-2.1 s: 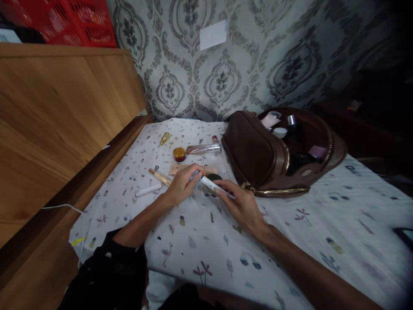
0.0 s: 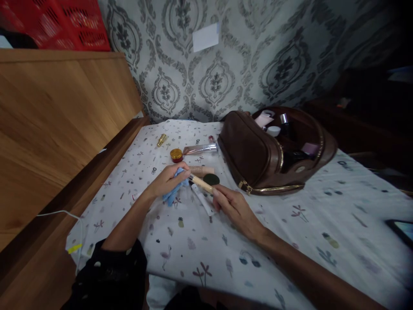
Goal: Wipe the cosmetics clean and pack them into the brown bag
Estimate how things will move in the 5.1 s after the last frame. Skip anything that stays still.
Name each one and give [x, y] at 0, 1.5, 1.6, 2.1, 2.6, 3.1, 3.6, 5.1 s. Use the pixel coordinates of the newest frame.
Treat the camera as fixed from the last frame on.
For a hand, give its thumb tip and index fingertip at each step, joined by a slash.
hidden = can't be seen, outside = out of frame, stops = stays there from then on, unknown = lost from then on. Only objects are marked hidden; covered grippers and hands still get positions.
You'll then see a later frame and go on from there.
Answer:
blue cloth: [173, 191] [182, 190] [187, 193] [195, 207] [188, 211] [191, 211] [193, 213] [194, 206]
slim beige tube with silver cap: [201, 183] [204, 185] [205, 189] [212, 184] [217, 189] [224, 188] [222, 209] [217, 198]
left hand: [191, 170]/[187, 176] [190, 163]/[191, 162] [192, 164]/[196, 162] [212, 178]/[209, 195] [213, 188]/[215, 197] [216, 190]/[211, 199] [217, 193]/[218, 201] [214, 185]/[214, 183]
right hand: [213, 188]/[219, 207] [207, 194]/[213, 206] [205, 196]/[213, 210] [216, 187]/[212, 187] [227, 176]/[222, 181] [229, 173]/[228, 182] [222, 183]/[216, 176] [209, 198]/[211, 188]

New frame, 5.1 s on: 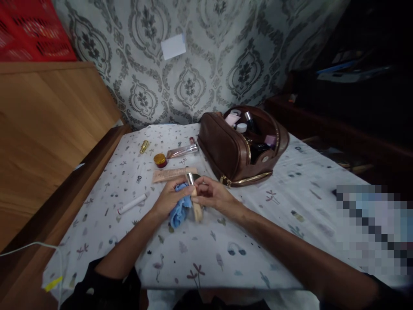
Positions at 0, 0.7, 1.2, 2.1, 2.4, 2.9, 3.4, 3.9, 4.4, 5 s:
slim beige tube with silver cap: [195, 198] [196, 202] [195, 203] [192, 202] [190, 197] [190, 197] [187, 194] [189, 205] [215, 166] [261, 115]
left hand: [195, 186]/[196, 183] [187, 181]/[187, 180] [189, 181]/[186, 181] [186, 180]/[186, 182] [189, 183]/[187, 185] [184, 178]/[183, 183] [186, 180]/[189, 189] [196, 187]/[194, 200] [195, 185]/[198, 196] [196, 189]/[198, 200]
right hand: [191, 199]/[194, 189] [191, 197]/[188, 199] [188, 205]/[189, 202] [190, 204]/[187, 202] [188, 210]/[185, 205] [190, 207]/[187, 205] [188, 202]/[191, 209] [197, 187]/[201, 190] [219, 145]/[221, 139] [255, 98]/[255, 93]

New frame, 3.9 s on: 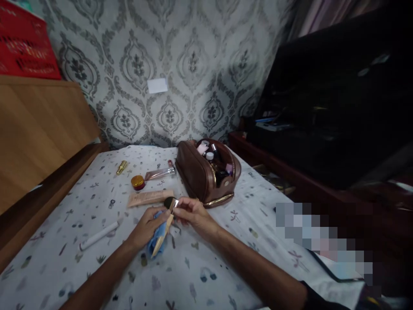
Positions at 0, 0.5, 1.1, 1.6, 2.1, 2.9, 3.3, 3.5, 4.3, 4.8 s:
blue cloth: [157, 239] [157, 237] [156, 238] [156, 239] [155, 239] [155, 240] [152, 238] [147, 221] [155, 183] [158, 185]
slim beige tube with silver cap: [165, 229] [188, 190] [222, 149] [221, 156] stops
pink metallic tube with silver cap: [160, 173] [160, 173] [160, 173] [160, 173] [160, 173] [160, 173] [160, 173] [160, 173] [163, 183] [164, 183]
left hand: [172, 210]/[170, 223] [171, 208]/[174, 218] [172, 212]/[173, 224] [172, 213]/[173, 224] [173, 214]/[174, 225] [172, 214]/[173, 223] [170, 213]/[171, 222] [162, 192]/[164, 200] [167, 165]/[169, 164] [170, 170]/[173, 167]
right hand: [172, 210]/[176, 212] [190, 173]/[193, 167] [217, 137]/[217, 133] [215, 147]/[217, 144] [213, 146]/[215, 146] [210, 147]/[208, 142] [167, 194]/[162, 190] [169, 192]/[166, 187] [175, 188]/[171, 185] [174, 188]/[171, 186]

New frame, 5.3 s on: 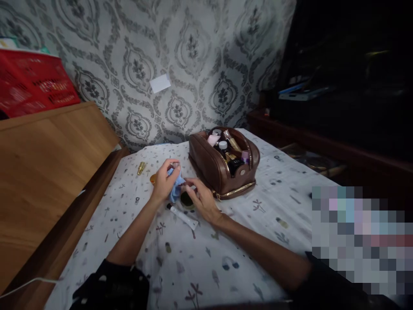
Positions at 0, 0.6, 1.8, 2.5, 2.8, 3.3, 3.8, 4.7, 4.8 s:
blue cloth: [176, 185] [184, 196] [168, 202] [174, 204] [174, 205] [176, 208] [171, 207] [172, 209] [170, 207]
red lip tint with pale pink cap: [183, 169] [175, 184] [179, 197] [182, 205] [182, 204] [184, 204] [184, 208] stops
left hand: [178, 167]/[179, 162] [180, 200]/[176, 185] [169, 198]/[170, 195] [173, 203]/[178, 199] [174, 204]/[179, 200] [177, 206]/[181, 202] [174, 203]/[173, 197] [173, 209]/[177, 203] [170, 207]/[173, 200]
right hand: [186, 187]/[182, 182] [183, 191]/[189, 192] [177, 208]/[175, 196] [177, 205]/[179, 202] [180, 208]/[178, 202] [178, 211]/[179, 202] [180, 215]/[183, 211] [179, 204]/[177, 199] [178, 206]/[177, 200]

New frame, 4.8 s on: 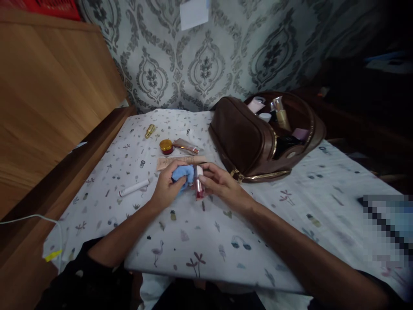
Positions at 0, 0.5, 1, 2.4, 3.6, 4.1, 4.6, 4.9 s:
blue cloth: [183, 176] [184, 176] [185, 182] [177, 193] [182, 197] [174, 200] [180, 210] [184, 192]
red lip tint with pale pink cap: [199, 183] [191, 191] [187, 192] [191, 197] [193, 203] [195, 202] [197, 190] [208, 175]
left hand: [183, 176]/[188, 169] [183, 177]/[190, 172] [187, 181]/[191, 179] [179, 195]/[186, 186] [186, 199]/[193, 190] [179, 203]/[183, 194] [185, 196]/[182, 183] [193, 177]/[189, 167]
right hand: [198, 176]/[194, 170] [193, 185]/[190, 174] [190, 190]/[192, 183] [198, 194]/[190, 180] [199, 196]/[195, 186] [199, 191]/[197, 185] [212, 184]/[206, 178] [225, 173]/[217, 169]

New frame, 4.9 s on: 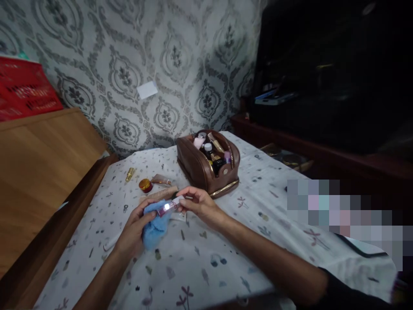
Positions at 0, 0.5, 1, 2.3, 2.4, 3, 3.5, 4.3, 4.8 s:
blue cloth: [156, 226] [181, 191] [208, 166] [203, 168] [203, 168] [202, 168] [202, 168] [201, 168] [195, 168]
red lip tint with pale pink cap: [170, 206] [199, 173] [219, 146] hidden hidden hidden hidden hidden hidden
left hand: [159, 211]/[158, 202] [183, 170]/[184, 177] [211, 155]/[215, 155] [211, 157]/[215, 157] [211, 157]/[215, 156] [209, 160]/[216, 162] [211, 161]/[214, 166] [207, 155]/[209, 160] [190, 160]/[201, 155]
right hand: [178, 201]/[178, 198] [211, 168]/[210, 170] [224, 155]/[224, 150] [225, 157]/[219, 159] [224, 157]/[218, 158] [226, 157]/[217, 158] [224, 155]/[219, 158] [221, 154]/[217, 156] [223, 155]/[222, 156]

